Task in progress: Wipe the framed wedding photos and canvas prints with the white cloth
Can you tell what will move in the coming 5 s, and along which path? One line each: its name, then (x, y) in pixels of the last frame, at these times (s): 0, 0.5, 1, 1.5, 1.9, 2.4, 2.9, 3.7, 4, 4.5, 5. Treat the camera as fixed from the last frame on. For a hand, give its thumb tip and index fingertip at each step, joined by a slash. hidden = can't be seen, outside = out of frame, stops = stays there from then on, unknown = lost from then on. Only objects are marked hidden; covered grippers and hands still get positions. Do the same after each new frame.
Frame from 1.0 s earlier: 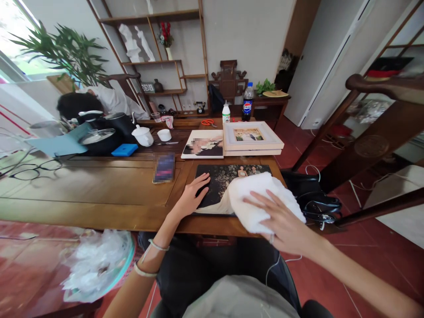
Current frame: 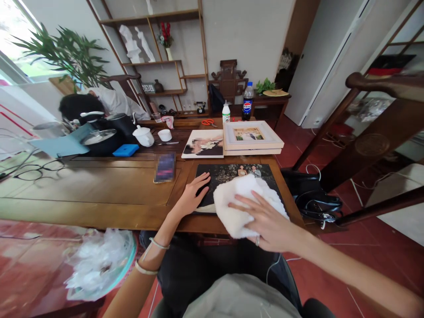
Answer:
white fluffy cloth: (246, 204) (245, 166) (241, 187) (242, 181) (240, 191) (230, 208) (224, 167) (234, 199) (259, 176) (259, 186) (258, 170)
left hand: (209, 187)/(213, 178) (208, 187)/(213, 178) (208, 187)/(213, 178) (207, 185)/(212, 175) (204, 179)/(211, 174) (204, 180)/(210, 173) (207, 185)/(213, 179) (205, 182)/(210, 172) (207, 184)/(212, 175) stops
right hand: (250, 237)/(243, 236) (236, 180)/(231, 177) (237, 211)/(229, 208) (235, 203)/(226, 198) (233, 219)/(226, 214) (228, 241)/(219, 234) (215, 173)/(212, 168) (233, 224)/(226, 220) (253, 190)/(248, 186) (254, 205)/(251, 204) (252, 182)/(249, 180)

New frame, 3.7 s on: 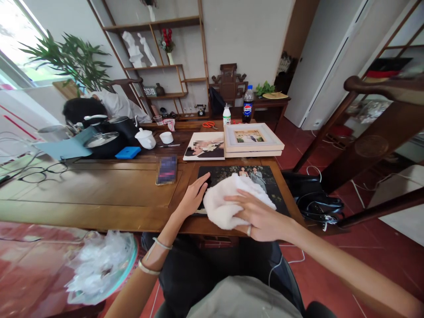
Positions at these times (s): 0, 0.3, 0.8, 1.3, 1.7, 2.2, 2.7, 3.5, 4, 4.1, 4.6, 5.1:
white fluffy cloth: (236, 201) (260, 177) (260, 187) (259, 172) (261, 189) (256, 174) (254, 204) (250, 188) (244, 176) (244, 169) (240, 213) (237, 180)
right hand: (235, 225)/(228, 221) (254, 192)/(249, 188) (255, 206)/(253, 205) (254, 183)/(250, 181) (258, 214)/(252, 213) (253, 188)/(249, 186) (255, 234)/(250, 234) (247, 212)/(241, 213) (239, 192)/(233, 189) (236, 182)/(231, 180) (235, 249)/(226, 244) (226, 199)/(219, 194)

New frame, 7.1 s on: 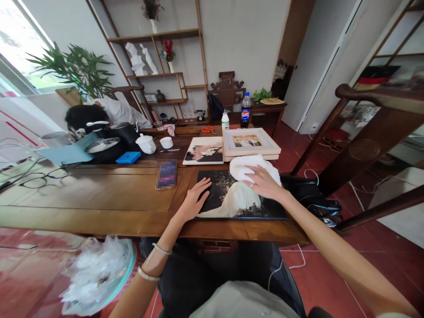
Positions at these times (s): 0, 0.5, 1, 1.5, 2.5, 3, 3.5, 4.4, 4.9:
white fluffy cloth: (254, 170) (257, 186) (256, 207) (257, 171) (255, 173) (255, 197) (251, 177) (237, 182) (253, 188)
right hand: (244, 183)/(242, 180) (254, 204)/(251, 204) (251, 235)/(245, 233) (249, 185)/(247, 184) (247, 187)/(245, 185) (253, 221)/(250, 218) (243, 192)/(241, 189) (225, 200)/(221, 196) (240, 198)/(237, 196)

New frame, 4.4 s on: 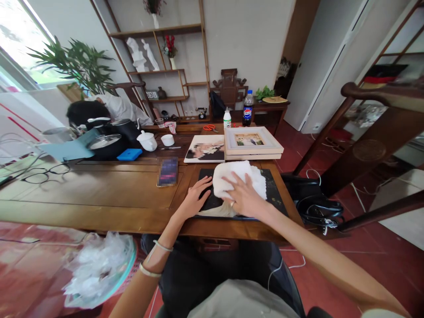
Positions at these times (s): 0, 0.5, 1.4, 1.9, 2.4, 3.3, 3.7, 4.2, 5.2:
white fluffy cloth: (238, 181) (255, 187) (232, 194) (210, 204) (351, 121) (273, 182) (260, 187) (260, 190) (271, 173)
dark wedding photo print with white back and gold stand: (240, 193) (240, 193) (241, 194) (235, 196) (267, 152) (228, 190) stops
left hand: (210, 191)/(216, 182) (209, 188)/(215, 180) (184, 176)/(191, 176) (166, 179)/(183, 180) (219, 198)/(219, 190) (193, 183)/(193, 183) (196, 182)/(196, 183) (202, 190)/(194, 182) (202, 186)/(206, 177)
right hand: (226, 199)/(222, 195) (241, 197)/(239, 195) (225, 218)/(222, 216) (206, 228)/(203, 229) (289, 165)/(309, 151) (274, 199)/(274, 210) (267, 209)/(255, 207) (262, 213)/(251, 209) (277, 195)/(266, 195)

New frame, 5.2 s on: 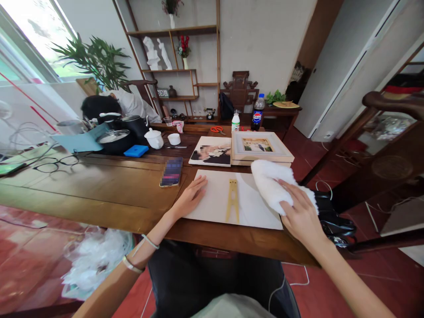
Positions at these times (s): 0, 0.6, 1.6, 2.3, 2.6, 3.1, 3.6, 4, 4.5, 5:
white fluffy cloth: (279, 185) (266, 195) (269, 223) (270, 222) (257, 195) (243, 205) (222, 212) (225, 190) (221, 181) (253, 182)
right hand: (284, 209)/(272, 208) (270, 219)/(256, 218) (279, 252)/(259, 252) (276, 251)/(260, 251) (242, 196)/(238, 193) (243, 232)/(230, 226) (210, 240)/(205, 233) (213, 210)/(207, 202) (206, 173)/(208, 176) (239, 176)/(238, 176)

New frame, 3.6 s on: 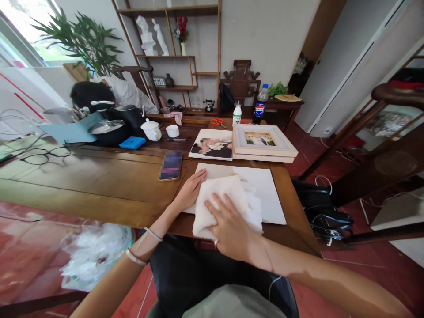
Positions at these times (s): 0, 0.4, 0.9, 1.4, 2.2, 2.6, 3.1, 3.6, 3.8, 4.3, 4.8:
white fluffy cloth: (225, 207) (228, 184) (223, 175) (257, 176) (251, 181) (264, 181) (223, 209) (246, 179) (245, 193) (249, 178) (257, 202)
right hand: (214, 235)/(208, 227) (216, 205)/(209, 196) (208, 167)/(210, 170) (242, 170)/(241, 170) (235, 180)/(230, 176) (258, 193)/(249, 189) (223, 240)/(213, 235) (242, 194)/(228, 186) (235, 219)/(226, 213) (247, 192)/(231, 183) (267, 229)/(250, 226)

